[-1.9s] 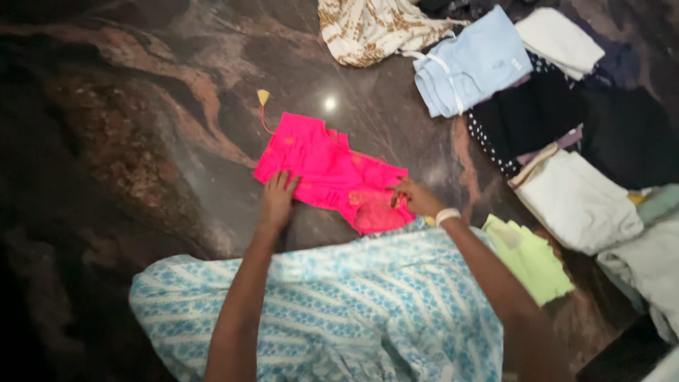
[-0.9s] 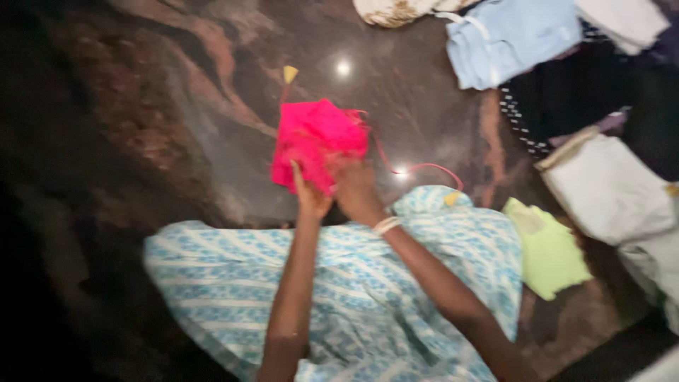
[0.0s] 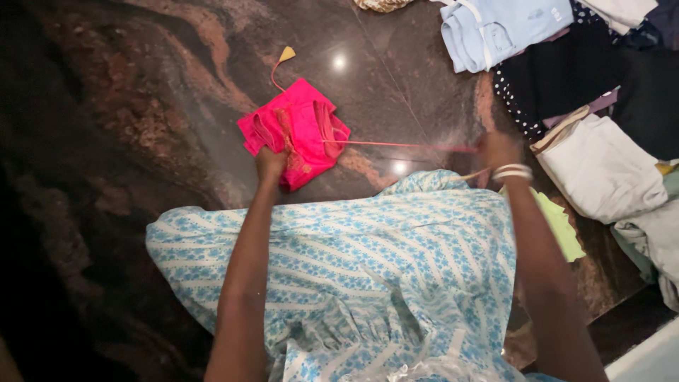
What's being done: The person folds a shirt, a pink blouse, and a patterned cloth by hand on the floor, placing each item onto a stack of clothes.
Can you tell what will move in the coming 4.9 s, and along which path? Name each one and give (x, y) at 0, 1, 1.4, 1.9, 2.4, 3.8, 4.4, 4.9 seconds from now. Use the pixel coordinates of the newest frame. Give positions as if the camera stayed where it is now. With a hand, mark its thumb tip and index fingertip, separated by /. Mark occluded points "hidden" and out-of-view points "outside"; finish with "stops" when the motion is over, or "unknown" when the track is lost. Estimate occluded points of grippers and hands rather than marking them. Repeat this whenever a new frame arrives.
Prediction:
bright pink blouse: (296, 133) (320, 145) (326, 148) (331, 157) (313, 153) (266, 107) (233, 84) (308, 70)
left hand: (290, 147)/(273, 145) (297, 156)/(294, 151) (284, 159)/(287, 170) (293, 162)/(301, 162) (266, 147)/(276, 142) (229, 108)/(240, 92) (191, 82)/(181, 62) (262, 47)/(259, 22)
right hand: (478, 149)/(477, 149) (351, 95)/(349, 91) (408, 89)/(408, 88) (441, 61)/(443, 55) (484, 78)/(483, 84) (313, 158)/(320, 118) (419, 83)/(416, 70) (418, 97)/(393, 105)

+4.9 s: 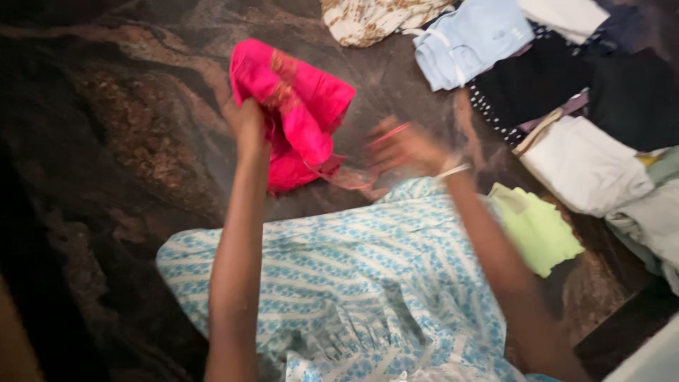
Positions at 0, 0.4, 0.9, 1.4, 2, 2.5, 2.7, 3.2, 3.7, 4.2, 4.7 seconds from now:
bright pink blouse: (295, 111) (335, 98) (328, 166) (329, 176) (329, 172) (336, 153) (339, 153) (357, 149) (432, 148) (452, 138) (458, 139)
left hand: (253, 97)/(250, 76) (306, 112)/(305, 103) (319, 208)/(318, 199) (315, 214)/(318, 205) (304, 183)/(305, 182) (312, 155)/(291, 149) (338, 184)/(327, 162) (329, 190)/(309, 170) (328, 189)/(303, 167) (350, 201)/(340, 168) (342, 140)/(324, 112)
right hand: (394, 126)/(374, 135) (389, 118)/(375, 125) (407, 148)/(405, 147) (319, 153)/(313, 149) (345, 166)/(340, 157) (342, 181)/(334, 149) (337, 199)/(336, 160) (351, 187)/(364, 154) (396, 168)/(433, 147) (424, 165)/(451, 138) (432, 140)/(468, 118)

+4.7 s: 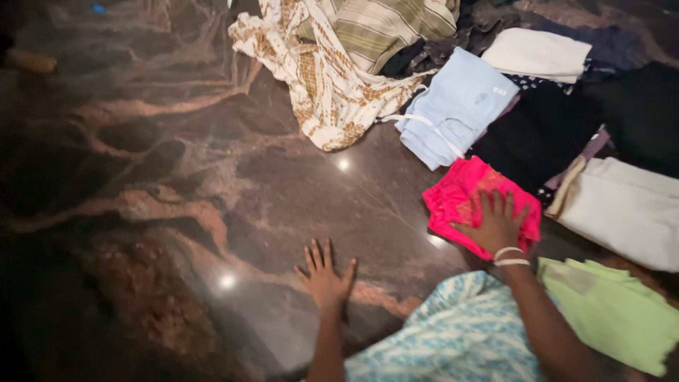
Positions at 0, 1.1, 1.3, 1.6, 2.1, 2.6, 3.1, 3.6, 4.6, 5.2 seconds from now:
bright pink blouse: (480, 207) (493, 217) stops
white and brown patterned cloth: (324, 85) (324, 85) (324, 85) (321, 89) (283, 148) (314, 184) (354, 184) (353, 245) (392, 359) (397, 333)
left hand: (355, 261)/(327, 239) (330, 248)/(318, 239) (328, 247)/(322, 247) (324, 249)/(315, 246) (317, 257)/(289, 244) (313, 266)/(302, 252) (338, 307)/(318, 290) (360, 328)/(356, 309) outside outside
right hand: (451, 226)/(480, 190) (373, 159)/(391, 134) (368, 138)/(372, 117) (356, 130)/(354, 125) (300, 254)/(292, 246) (391, 277)/(391, 270) (390, 196)/(400, 193) (371, 341)/(367, 333) (476, 346)/(469, 335) (530, 283)/(536, 274)

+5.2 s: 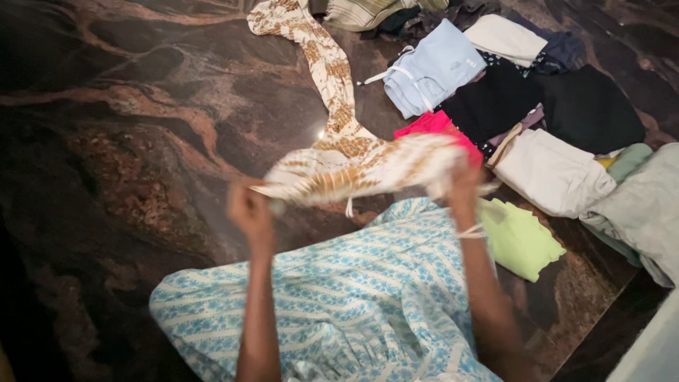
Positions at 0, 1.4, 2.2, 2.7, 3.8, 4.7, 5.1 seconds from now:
white and brown patterned cloth: (348, 154) (353, 169) (325, 218) (320, 218) (293, 195) hidden hidden
left hand: (253, 189)/(261, 183) (355, 246)/(363, 229) (343, 272)/(343, 246) (326, 284)/(314, 251) (322, 241)/(306, 204) (325, 165)/(292, 148) (347, 148)/(335, 122)
right hand: (450, 166)/(455, 159) (404, 224)/(392, 224) (361, 245)/(353, 223) (350, 239)/(334, 218) (311, 232)/(305, 199) (384, 213)/(382, 199) (363, 131)/(366, 118)

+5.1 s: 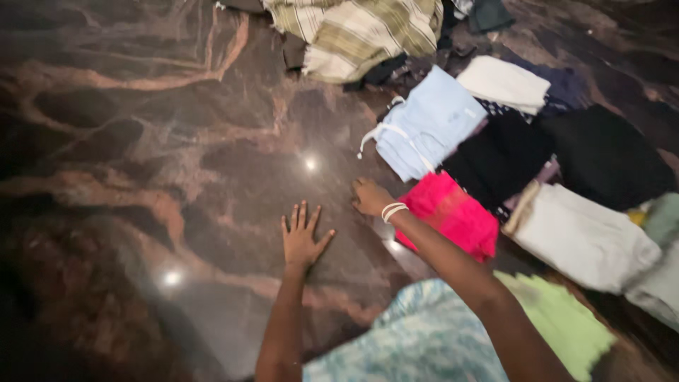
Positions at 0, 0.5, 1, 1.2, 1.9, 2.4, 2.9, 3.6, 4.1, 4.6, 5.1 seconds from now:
olive and cream striped cloth: (366, 34) (366, 34) (366, 34) (363, 14) (351, 13) (331, 96) (318, 97) (284, 141) (274, 150) (279, 207) (303, 290)
left hand: (335, 233)/(318, 204) (319, 209)/(308, 188) (319, 207)/(309, 186) (318, 206)/(308, 185) (315, 206)/(306, 187) (324, 229)/(320, 211) (318, 231)/(309, 212) (314, 222)/(302, 206) (315, 222)/(303, 209) (325, 257)/(314, 245) outside
right hand: (353, 205)/(354, 190) (371, 60)/(372, 57) (360, 60)/(360, 53) (363, 55)/(366, 50) (336, 123)/(333, 119) (308, 214)/(309, 195) (355, 82)/(365, 88) (295, 179)/(287, 171) (278, 199)/(279, 196) (354, 288)/(353, 281) (384, 348)/(380, 335)

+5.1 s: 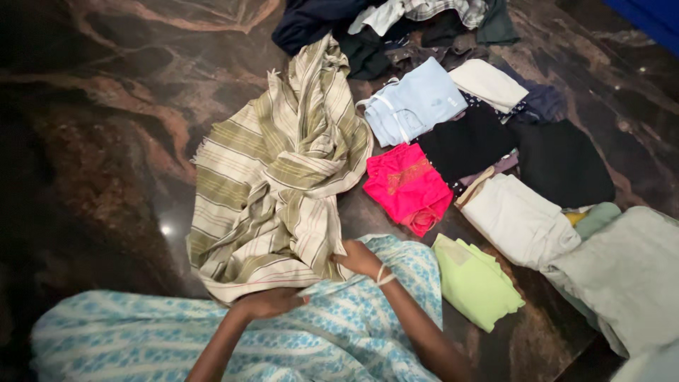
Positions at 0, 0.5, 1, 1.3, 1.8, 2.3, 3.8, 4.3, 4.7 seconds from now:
olive and cream striped cloth: (281, 180) (280, 196) (279, 190) (256, 155) (242, 160) (235, 168) (236, 170) (237, 160) (245, 169)
left hand: (301, 301)/(301, 289) (290, 239)/(276, 222) (288, 290)/(280, 259) (222, 157)/(241, 137) (271, 285)/(263, 238) (221, 254)/(217, 255) (261, 275)/(247, 278) (203, 254)/(196, 231) (154, 233)/(128, 228)
right hand: (334, 259)/(333, 250) (275, 323)/(293, 315) (306, 210)/(297, 198) (290, 102)/(294, 77) (271, 252)/(265, 241) (288, 227)/(299, 215) (295, 230)/(301, 233) (356, 210)/(350, 206) (426, 215)/(428, 199)

